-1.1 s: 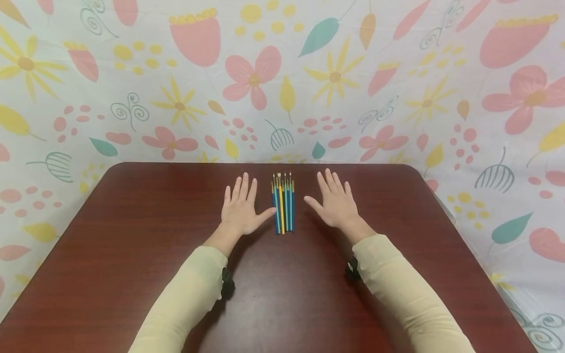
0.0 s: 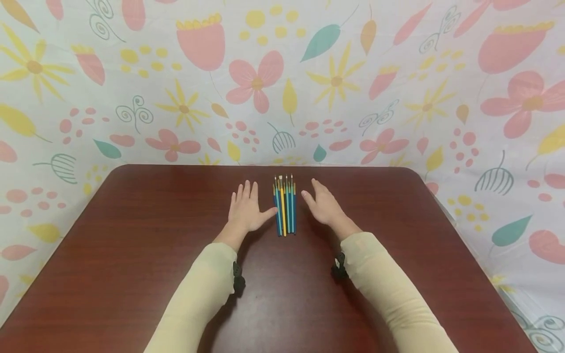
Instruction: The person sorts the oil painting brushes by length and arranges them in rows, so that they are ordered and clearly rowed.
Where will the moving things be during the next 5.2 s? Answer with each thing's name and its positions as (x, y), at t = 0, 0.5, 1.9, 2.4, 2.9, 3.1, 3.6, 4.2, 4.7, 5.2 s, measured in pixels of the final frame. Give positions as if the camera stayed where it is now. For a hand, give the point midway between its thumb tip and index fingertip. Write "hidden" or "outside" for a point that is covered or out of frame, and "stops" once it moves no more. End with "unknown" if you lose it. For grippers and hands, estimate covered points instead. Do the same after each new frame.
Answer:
dark blue paintbrush: (295, 207) (295, 207) (295, 207) (294, 211) (297, 211) (298, 211) (303, 207) (313, 201) (321, 196) (326, 189)
right hand: (318, 185) (317, 183) (309, 194) (303, 197) (303, 197) (305, 196) (313, 191) (323, 187) (331, 184) (337, 177)

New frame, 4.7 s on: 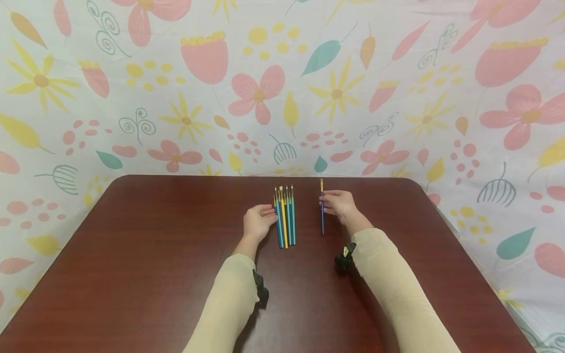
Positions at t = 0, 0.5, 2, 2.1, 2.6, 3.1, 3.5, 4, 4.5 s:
dark blue paintbrush: (322, 206) (327, 199) (333, 198) stops
right hand: (332, 194) (338, 187) (342, 188) (342, 188) (342, 188) (343, 188) (344, 186) (344, 184) (328, 188)

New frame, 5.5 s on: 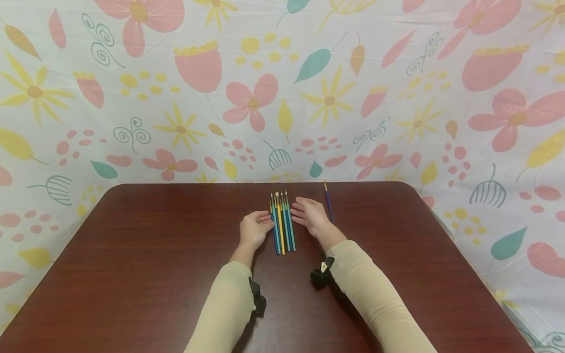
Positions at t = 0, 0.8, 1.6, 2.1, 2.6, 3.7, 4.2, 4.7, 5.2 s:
long mint green paintbrush: (290, 223) (289, 223) (290, 224) (294, 222) (301, 223) (316, 228) (322, 231) (332, 237) (337, 241)
right hand: (307, 198) (299, 204) (295, 207) (300, 203) (308, 202) (324, 205) (330, 208) (338, 210) (344, 211)

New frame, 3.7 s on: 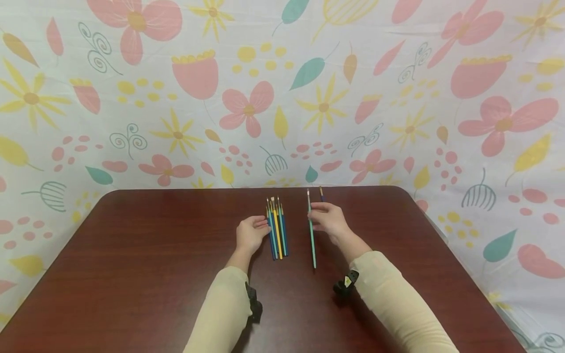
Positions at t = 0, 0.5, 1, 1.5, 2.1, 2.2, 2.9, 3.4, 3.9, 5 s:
long mint green paintbrush: (312, 231) (318, 235) (328, 240) (333, 244) (333, 249) (333, 250) (337, 260) (339, 266) (342, 270) (338, 271)
right hand: (320, 209) (326, 212) (334, 214) (340, 215) (343, 220) (342, 221) (342, 227) (344, 231) (344, 236) (343, 237)

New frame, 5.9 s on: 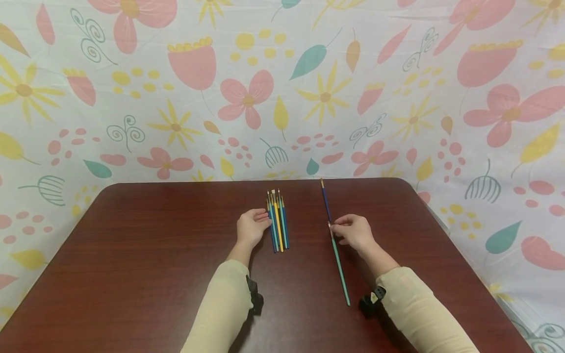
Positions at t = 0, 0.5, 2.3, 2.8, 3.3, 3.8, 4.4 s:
right hand: (342, 225) (337, 220) (308, 204) (301, 200) (299, 200) (295, 204) (290, 209)

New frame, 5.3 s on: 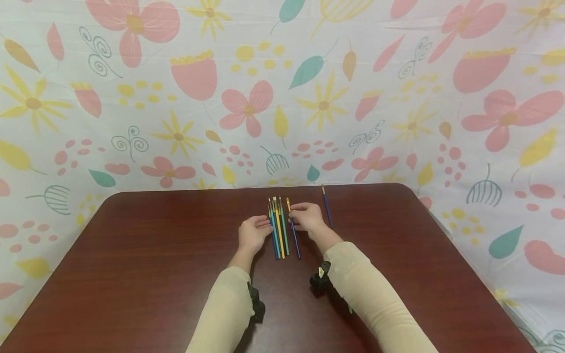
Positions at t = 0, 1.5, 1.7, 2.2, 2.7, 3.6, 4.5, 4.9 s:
blue paintbrush: (293, 228) (314, 226) (318, 224) (325, 221) (333, 218) (335, 211) (335, 205) (334, 204)
right hand: (299, 210) (321, 208) (324, 207) (335, 207) (344, 204) (345, 198) (345, 192) (344, 192)

